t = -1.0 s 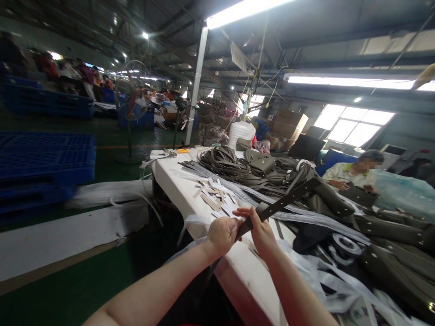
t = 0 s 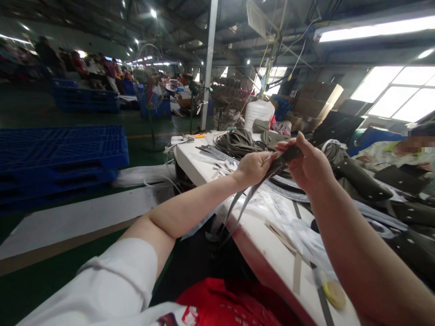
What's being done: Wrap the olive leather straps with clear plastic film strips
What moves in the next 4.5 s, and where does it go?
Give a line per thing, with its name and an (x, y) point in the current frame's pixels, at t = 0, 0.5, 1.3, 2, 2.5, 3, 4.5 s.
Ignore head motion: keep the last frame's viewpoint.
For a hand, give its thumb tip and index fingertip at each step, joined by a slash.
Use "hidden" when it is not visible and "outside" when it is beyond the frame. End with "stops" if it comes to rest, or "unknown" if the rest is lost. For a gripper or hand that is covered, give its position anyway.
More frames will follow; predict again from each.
olive leather strap in clear sleeve: (272, 169) (275, 184) (288, 180) (289, 182) (302, 168) (303, 172) (282, 206)
left hand: (277, 156)/(271, 173) (279, 163)/(274, 184) (296, 153)/(291, 174) (299, 157)/(292, 179) (312, 137)/(308, 163) (326, 126)/(318, 155) (317, 141)/(292, 160)
right hand: (298, 132)/(291, 145) (303, 147)/(296, 153) (313, 145)/(304, 147) (336, 124)/(317, 135) (381, 78)/(341, 100) (376, 72)/(405, 41) (313, 149)/(298, 163)

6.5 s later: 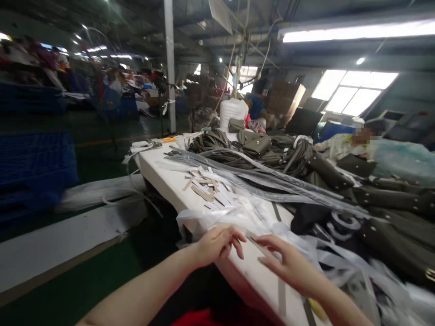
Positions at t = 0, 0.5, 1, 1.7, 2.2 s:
clear plastic film strip: hidden hidden hidden (376, 294) (354, 260)
left hand: (234, 225)/(244, 242) (247, 276)/(256, 295) (252, 296)/(249, 305) (252, 294)/(245, 306) (241, 270)/(241, 293)
right hand: (262, 258)/(255, 241) (228, 318)/(224, 295) (286, 307)/(282, 299) (332, 298)/(329, 277) (359, 288)/(350, 283)

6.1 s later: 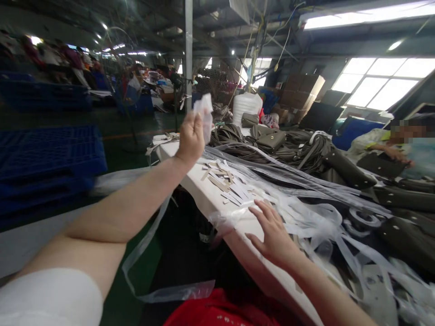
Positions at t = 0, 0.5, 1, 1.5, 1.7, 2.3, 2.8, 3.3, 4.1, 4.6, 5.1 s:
clear plastic film strip: (163, 206) (232, 242) (229, 237) (241, 252) (240, 245) (256, 254) (255, 258) (254, 259) (250, 257) (259, 249) (260, 220)
left hand: (197, 115)/(205, 111) (252, 194)/(261, 194) (242, 198)/(248, 198) (251, 238)/(258, 245) (247, 232)/(251, 244) (266, 249)/(274, 261) (264, 251)/(271, 267) (261, 256)/(269, 270) (259, 253)/(266, 270) (268, 255)/(268, 269) (260, 225)/(261, 235)
right hand: (250, 234)/(248, 210) (208, 298)/(201, 290) (231, 277)/(228, 273) (258, 237)/(253, 236) (263, 239)/(259, 237) (263, 242)/(261, 249) (265, 245)/(265, 251) (264, 247)/(267, 255) (275, 251)/(272, 250) (259, 248)/(268, 260) (272, 216)/(275, 218)

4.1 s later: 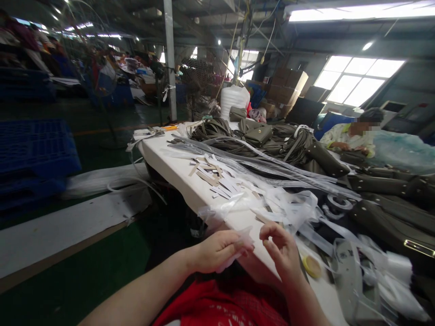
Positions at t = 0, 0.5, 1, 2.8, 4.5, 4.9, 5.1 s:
clear plastic film strip: (238, 246) (247, 238) (248, 211) hidden hidden (238, 207) (240, 209)
olive leather strap: hidden hidden hidden hidden (280, 159) (288, 156) (309, 151)
bundle of film-wrapped straps: (258, 166) (258, 166) (258, 166) (260, 166) (245, 169) stops
left hand: (246, 242)/(253, 256) (255, 243)/(255, 256) (249, 216)/(250, 225) unknown
right hand: (261, 238)/(259, 238) (247, 237)/(255, 248) (259, 207)/(262, 208) (284, 168)/(280, 165) (280, 166)/(283, 164) (290, 160)/(294, 160) (308, 154)/(316, 158)

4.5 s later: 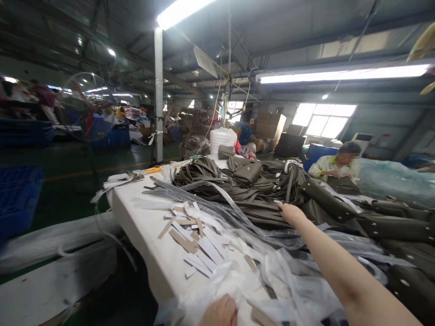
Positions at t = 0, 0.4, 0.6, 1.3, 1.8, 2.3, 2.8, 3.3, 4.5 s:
clear plastic film strip: hidden (227, 292) (229, 298) outside hidden outside outside outside hidden
olive leather strap: (275, 205) (284, 203) (307, 198) outside outside outside outside outside outside
right hand: (277, 214)/(280, 211) (287, 208)/(291, 207) (308, 204)/(318, 208) outside (317, 291)/(307, 284) outside outside outside outside

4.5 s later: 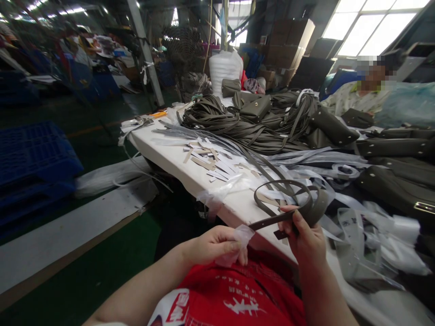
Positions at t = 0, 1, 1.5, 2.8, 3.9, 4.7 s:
clear plastic film strip: (237, 244) (245, 241) (249, 245) (235, 245) (240, 249) (236, 249)
olive leather strap: (299, 208) (303, 209) (291, 213) (298, 209) (281, 210) (274, 209)
left hand: (241, 246)/(243, 268) (249, 251)/(249, 273) (253, 256)/(255, 273) (250, 237)/(248, 248) (254, 253)/(250, 256) (256, 226)/(258, 243)
right hand: (295, 213)/(284, 209) (298, 214)/(287, 212) (284, 217)/(273, 216) (351, 214)/(297, 214) (296, 198)/(269, 205) (283, 199)/(257, 202)

